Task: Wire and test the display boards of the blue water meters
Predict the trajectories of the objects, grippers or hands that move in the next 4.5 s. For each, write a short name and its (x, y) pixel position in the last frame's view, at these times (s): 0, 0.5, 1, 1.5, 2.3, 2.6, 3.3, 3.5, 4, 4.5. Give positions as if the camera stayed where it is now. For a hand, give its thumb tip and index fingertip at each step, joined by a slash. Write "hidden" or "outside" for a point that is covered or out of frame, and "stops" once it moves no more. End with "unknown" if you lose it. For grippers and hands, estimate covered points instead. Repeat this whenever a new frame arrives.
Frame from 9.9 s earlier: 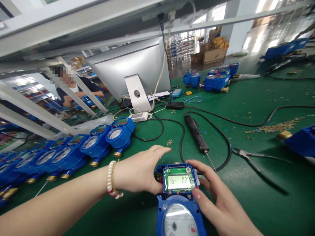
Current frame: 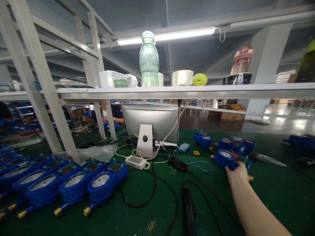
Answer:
blue water meter with loose wires: (231, 161) (251, 218) outside outside outside outside outside outside outside outside
LCD display board in blue tray: (242, 159) (278, 213) outside outside outside outside outside outside outside outside
right hand: (238, 161)/(238, 165) (280, 224)/(278, 226) outside outside outside outside outside outside outside outside

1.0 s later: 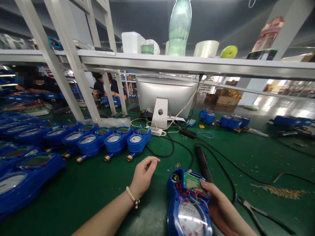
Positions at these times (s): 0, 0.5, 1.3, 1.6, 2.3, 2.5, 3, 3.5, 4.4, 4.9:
blue water meter with loose wires: (188, 205) (177, 193) (179, 188) (179, 190) (180, 191) (181, 192) (182, 195) (180, 194) (183, 190) (186, 201)
LCD display board in blue tray: (195, 184) (180, 181) (180, 177) (180, 178) (180, 177) (180, 177) (182, 176) (183, 183) (197, 204) (206, 227)
left hand: (156, 159)/(159, 162) (163, 177)/(166, 168) (167, 188)/(169, 171) (167, 190)/(168, 171) (168, 191)/(170, 170) (169, 192)/(169, 169) (169, 189)/(172, 168) (166, 206)/(166, 180) (179, 216)/(188, 210) (198, 231)/(204, 235)
right hand: (200, 181)/(193, 186) (192, 179)/(184, 172) (192, 191)/(190, 170) (192, 190)/(191, 168) (191, 189)/(189, 170) (193, 187)/(190, 169) (194, 189)/(193, 168) (195, 200)/(196, 185) (211, 205)/(206, 197) (254, 221)/(260, 204)

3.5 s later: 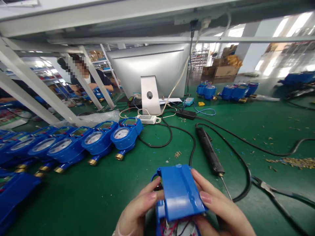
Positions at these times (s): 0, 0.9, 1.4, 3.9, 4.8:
blue water meter with loose wires: (176, 213) (182, 203) (186, 225) (190, 217) (191, 219)
LCD display board in blue tray: (180, 191) outside outside outside outside
cutting pliers: (276, 195) (276, 195) (276, 195) hidden outside
left hand: (158, 233)/(152, 195) outside outside outside outside
right hand: (202, 212)/(202, 199) outside (278, 208)/(283, 185) unknown

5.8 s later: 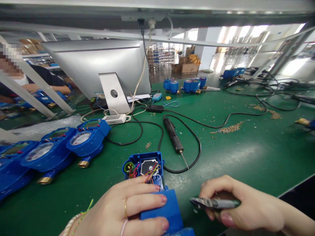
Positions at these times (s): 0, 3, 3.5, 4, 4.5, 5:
blue water meter with loose wires: (147, 187) hidden hidden (144, 205) (121, 218) (119, 202)
LCD display board in blue tray: (163, 213) hidden hidden hidden (127, 149) (125, 155)
cutting pliers: (217, 204) (203, 161) stops

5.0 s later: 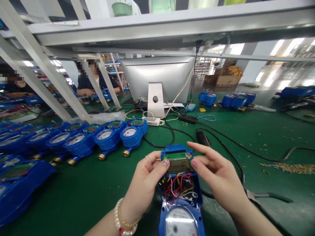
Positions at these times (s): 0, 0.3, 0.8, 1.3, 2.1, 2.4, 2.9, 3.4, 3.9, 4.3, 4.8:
blue water meter with loose wires: (181, 206) (183, 207) (183, 211) (183, 213) stops
LCD display board in blue tray: (177, 161) (182, 162) (181, 165) (184, 163) (185, 162) (185, 162) (186, 161) (184, 160) (185, 164) stops
left hand: (170, 160)/(174, 153) (181, 176)/(176, 153) (184, 184)/(182, 163) (179, 186)/(182, 160) (179, 181)/(179, 184) (180, 179)/(179, 179) (177, 176)/(177, 181) (174, 173)/(175, 180) (181, 178)/(179, 182) (180, 178)/(175, 182) (179, 179)/(176, 186)
right hand: (191, 161)/(189, 144) (195, 161)/(194, 148) (196, 159)/(192, 150) (197, 158)/(195, 150) (199, 159)/(197, 152) (199, 160)/(198, 152) (199, 160)/(200, 147) (190, 171)/(193, 146) (186, 176)/(195, 151) (185, 178)/(194, 153) (184, 178)/(193, 153)

